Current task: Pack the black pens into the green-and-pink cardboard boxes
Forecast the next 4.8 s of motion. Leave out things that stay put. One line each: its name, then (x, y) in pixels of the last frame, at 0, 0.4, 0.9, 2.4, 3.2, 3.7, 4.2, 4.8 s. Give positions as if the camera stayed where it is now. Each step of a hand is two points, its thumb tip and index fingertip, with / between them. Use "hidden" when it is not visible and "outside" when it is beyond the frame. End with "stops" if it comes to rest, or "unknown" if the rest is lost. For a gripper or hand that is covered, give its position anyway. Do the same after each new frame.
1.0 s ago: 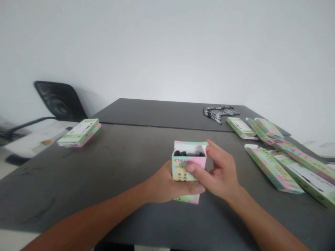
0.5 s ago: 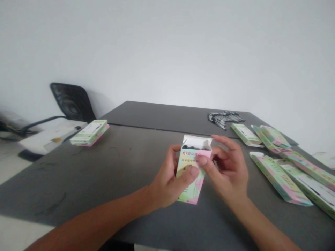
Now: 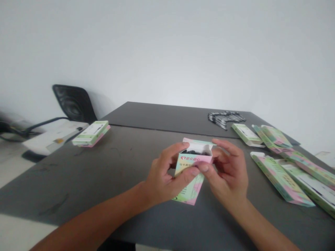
green-and-pink cardboard pen box: (191, 174) (190, 177) (192, 179) (189, 175) (189, 171) (189, 174) (189, 171) (191, 167)
left hand: (194, 172)/(185, 147) (192, 171)/(188, 152) (193, 173)/(189, 152) (194, 167)/(187, 147) (199, 172)/(187, 148) (201, 170)/(190, 149) (201, 173)/(191, 151) (202, 178)/(191, 160)
right hand: (198, 164)/(213, 142) (201, 164)/(219, 141) (201, 166)/(206, 153) (199, 157)/(194, 147) (201, 150)/(194, 146) (200, 159)/(193, 147) (201, 151)/(195, 144) (200, 157)/(194, 147)

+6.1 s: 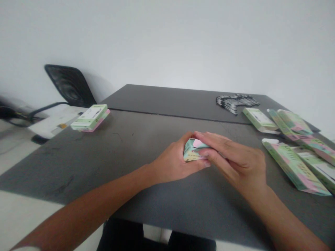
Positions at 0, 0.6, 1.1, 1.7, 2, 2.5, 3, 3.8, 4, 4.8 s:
green-and-pink cardboard pen box: (195, 151) (192, 149) (194, 151) (173, 133) (176, 138) (180, 132) (126, 100) (109, 121) (109, 121) (106, 123)
left hand: (210, 163)/(205, 143) (209, 159)/(200, 146) (209, 159)/(201, 143) (177, 110)/(180, 114) (179, 127)/(189, 131) (188, 130)/(190, 131) (131, 97)/(135, 104) (114, 124)/(109, 117) (117, 127)/(113, 120) (196, 149)/(189, 144)
right hand: (202, 151)/(195, 137) (200, 154)/(190, 139) (201, 152)/(192, 137) (177, 153)/(181, 161) (177, 149)/(183, 163) (182, 144)/(182, 154) (195, 139)/(190, 145) (192, 143)/(189, 147) (192, 143)/(189, 147) (231, 122)/(227, 124)

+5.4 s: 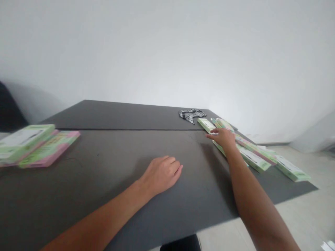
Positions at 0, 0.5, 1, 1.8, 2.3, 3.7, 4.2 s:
green-and-pink cardboard pen box: (220, 147) (226, 153) (221, 154) (185, 140) (159, 146) (160, 143) (149, 145)
black pen: hidden hidden hidden hidden hidden (189, 121) (182, 121)
left hand: (181, 166)/(175, 172) (181, 171)/(176, 177) (181, 173)/(174, 178) (182, 161)/(172, 148) (171, 155)/(163, 145) (170, 145)/(161, 146) (165, 136)/(158, 137)
right hand: (206, 134)/(211, 134) (217, 148)/(220, 142) (213, 155)/(210, 140) (182, 131)/(182, 132) (178, 128)/(168, 134) (186, 123)/(189, 121) (182, 125)/(179, 126)

